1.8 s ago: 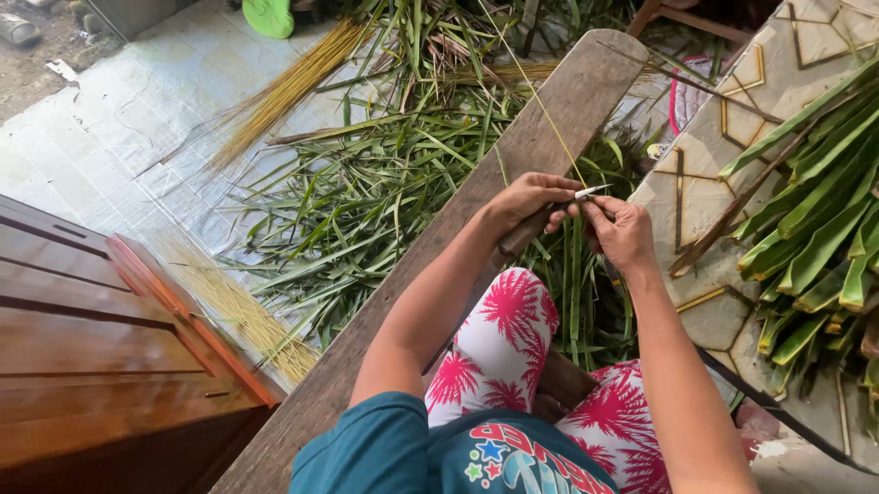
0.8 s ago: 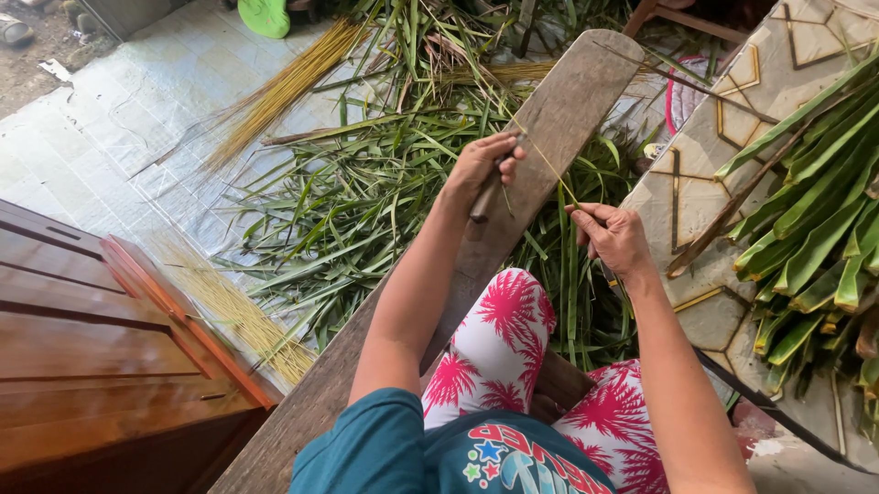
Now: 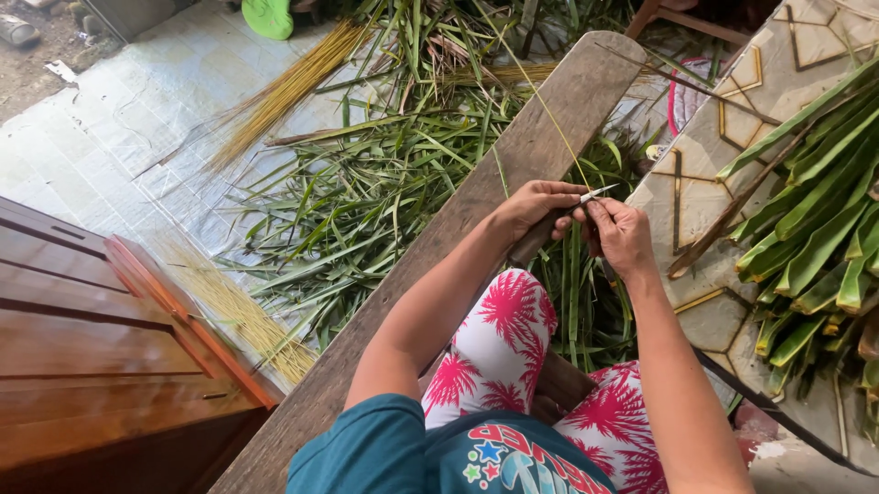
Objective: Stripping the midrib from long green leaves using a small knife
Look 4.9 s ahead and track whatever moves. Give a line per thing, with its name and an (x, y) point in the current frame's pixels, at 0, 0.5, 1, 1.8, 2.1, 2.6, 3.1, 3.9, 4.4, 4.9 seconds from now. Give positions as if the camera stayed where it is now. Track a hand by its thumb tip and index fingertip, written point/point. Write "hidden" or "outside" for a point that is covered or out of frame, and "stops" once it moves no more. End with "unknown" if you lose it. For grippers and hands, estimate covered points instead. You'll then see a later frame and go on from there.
small knife with brown handle: (556, 220) (552, 215) (532, 199) (555, 219) (553, 216) (532, 202) (492, 169) (552, 219) (548, 213) (535, 199)
thin yellow leaf midrib: (537, 96) (534, 97) (525, 103) (544, 98) (540, 98) (526, 100) (502, 119) (549, 98) (546, 100) (531, 98)
left hand: (579, 198)/(588, 188) (575, 192)/(583, 185) (552, 168)/(560, 161) (579, 202)/(587, 192) (576, 195)/(584, 188) (554, 171)/(562, 163) (499, 131)/(502, 120) (577, 202)/(585, 194) (573, 193)/(580, 188) (556, 173)/(564, 166)

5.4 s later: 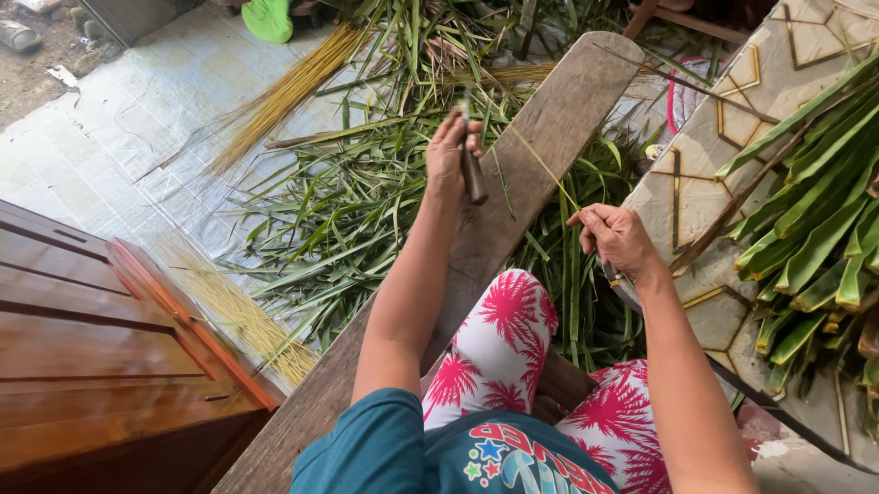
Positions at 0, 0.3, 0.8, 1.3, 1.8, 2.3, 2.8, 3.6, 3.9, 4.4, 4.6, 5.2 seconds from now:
small knife with brown handle: (468, 158) (458, 158) (430, 177) (348, 167) (350, 153) (341, 158) (479, 156) (446, 243) (426, 162) (435, 152) (472, 157) (462, 125)
thin yellow leaf midrib: (503, 121) (533, 99) (550, 104) (549, 101) (550, 101) (552, 104) (563, 99) (572, 100) (577, 100) (580, 101) (581, 98) (589, 92)
left hand: (461, 121)/(461, 110) (444, 129)/(446, 121) (460, 132)/(462, 131) (398, 172)/(395, 160) (428, 136)/(395, 145) (384, 161)/(377, 149) (503, 179)/(508, 162) (455, 278)/(445, 255) (460, 176)/(437, 175) (459, 162)/(451, 141) (493, 173)/(496, 154) (481, 127)/(470, 123)
right hand: (581, 212)/(570, 222) (588, 203)/(576, 213) (591, 201)/(579, 209) (591, 202)/(577, 210) (589, 202)/(577, 210) (590, 202)/(578, 211) (599, 202)/(585, 209) (602, 197)/(588, 204) (604, 196)/(590, 203) (606, 197)/(591, 203) (607, 196)/(592, 203) (612, 196)/(598, 203)

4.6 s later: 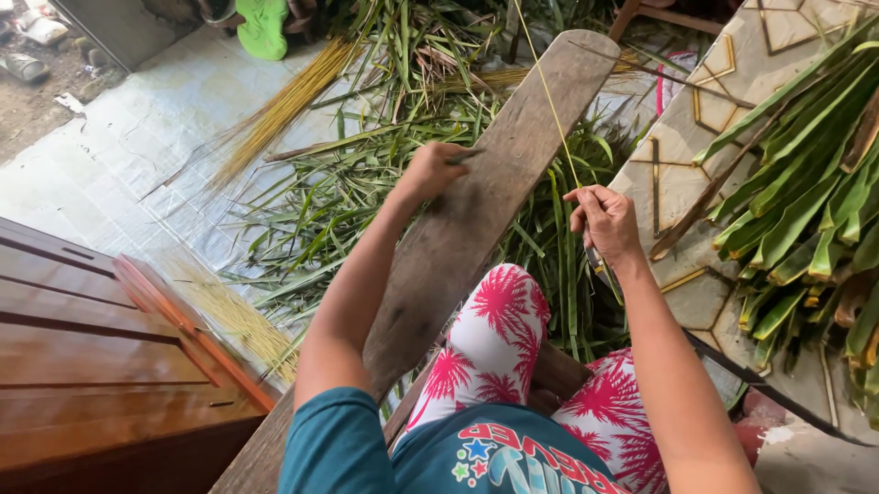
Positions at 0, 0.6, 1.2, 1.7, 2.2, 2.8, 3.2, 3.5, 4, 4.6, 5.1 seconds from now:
small knife with brown handle: (453, 159) (445, 130) (539, 221) (496, 185) (507, 197) (543, 223) (545, 222) (542, 222) (540, 220) (535, 214) (532, 210)
thin yellow leaf midrib: (549, 96) (556, 90) (537, 93) (488, 117) (500, 103) (525, 104) (525, 105) (510, 106) (519, 106) (523, 104) (516, 101)
left hand: (474, 174)/(477, 155) (462, 130)/(452, 127) (562, 196)/(574, 182) (502, 154)/(508, 137) (521, 162)/(528, 141) (562, 198)/(569, 187) (564, 200)/(566, 189) (562, 198)/(563, 190) (558, 196)/(561, 188) (556, 187)/(560, 182) (550, 187)/(555, 180)
right hand: (581, 188)/(567, 196) (585, 189)/(573, 196) (577, 196)/(566, 203) (559, 214)/(555, 206) (565, 201)/(557, 203) (567, 201)/(562, 204) (573, 201)/(571, 211) (568, 207)/(566, 208) (569, 202)/(564, 204) (563, 195)/(554, 201) (558, 199)/(553, 198)

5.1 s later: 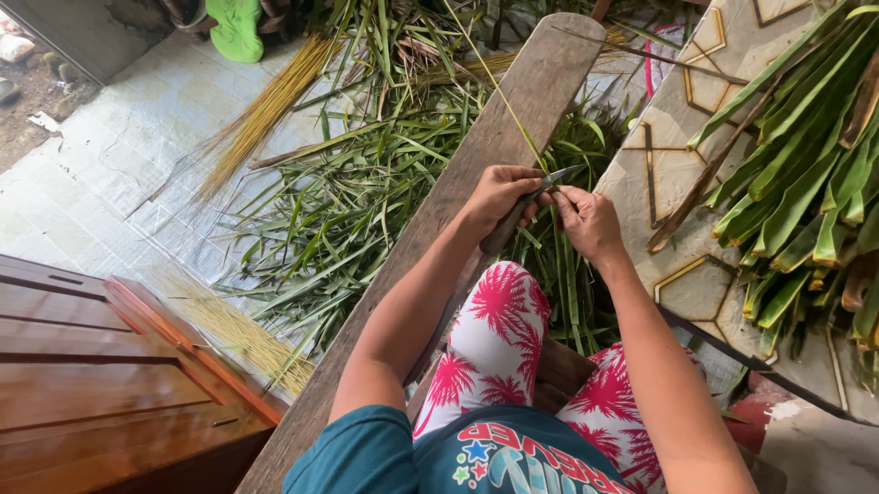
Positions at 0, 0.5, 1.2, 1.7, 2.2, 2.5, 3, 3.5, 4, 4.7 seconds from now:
small knife with brown handle: (523, 206) (498, 184) (527, 213) (525, 207) (474, 170) (510, 199) (528, 213) (522, 208) (505, 197) (454, 167)
thin yellow leaf midrib: (500, 93) (481, 95) (509, 93) (505, 95) (473, 118) (495, 97) (483, 105) (481, 108) (479, 107) (469, 112)
left hand: (540, 181)/(545, 173) (507, 153)/(513, 144) (546, 188)/(555, 174) (542, 185)/(549, 178) (475, 138)/(479, 126) (527, 174)/(535, 162) (546, 190)/(556, 177) (539, 185)/(548, 176) (523, 170)/(532, 160) (459, 138)/(464, 128)

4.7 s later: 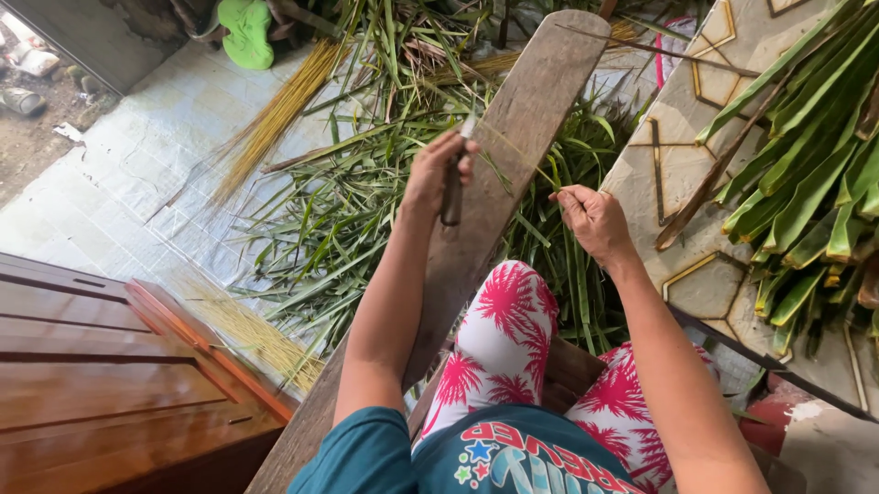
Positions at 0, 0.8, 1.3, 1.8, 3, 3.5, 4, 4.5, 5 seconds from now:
small knife with brown handle: (456, 167) (481, 182) (513, 207) (504, 198) (516, 205) (472, 179) (507, 201) (465, 171) (504, 196)
thin yellow leaf midrib: (470, 113) (473, 117) (470, 116) (468, 115) (490, 97) (472, 116) (481, 107) (470, 111) (480, 103)
left hand: (461, 139)/(466, 129) (493, 153)/(500, 140) (532, 184)/(541, 172) (522, 176)/(531, 167) (533, 183)/(544, 173) (479, 145)/(485, 129) (525, 178)/(535, 165) (463, 141)/(465, 126) (516, 168)/(524, 155)

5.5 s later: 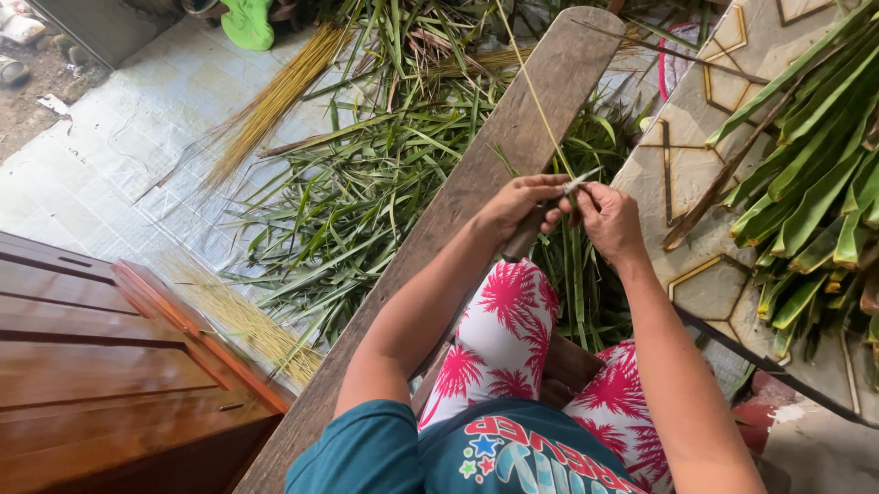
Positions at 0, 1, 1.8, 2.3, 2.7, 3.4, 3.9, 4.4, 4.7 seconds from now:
small knife with brown handle: (543, 214) (543, 209) (498, 180) (545, 213) (532, 197) (554, 219) (552, 214) (538, 197) (518, 188)
thin yellow leaf midrib: (534, 93) (515, 83) (494, 87) (525, 87) (519, 93) (512, 103) (505, 101) (497, 105) (493, 107)
left hand: (561, 189)/(569, 177) (557, 187)/(568, 178) (507, 151)/(515, 135) (562, 193)/(573, 179) (545, 173)/(551, 161) (574, 192)/(576, 179) (568, 187)/(571, 178) (550, 173)/(552, 168) (525, 156)/(528, 151)
right hand: (575, 191)/(570, 189) (574, 197)/(572, 197) (574, 199)/(566, 207) (578, 194)/(576, 195) (576, 193)/(569, 195) (583, 194)/(582, 190) (579, 191)/(578, 187) (573, 191)/(569, 190) (572, 194)/(568, 194)

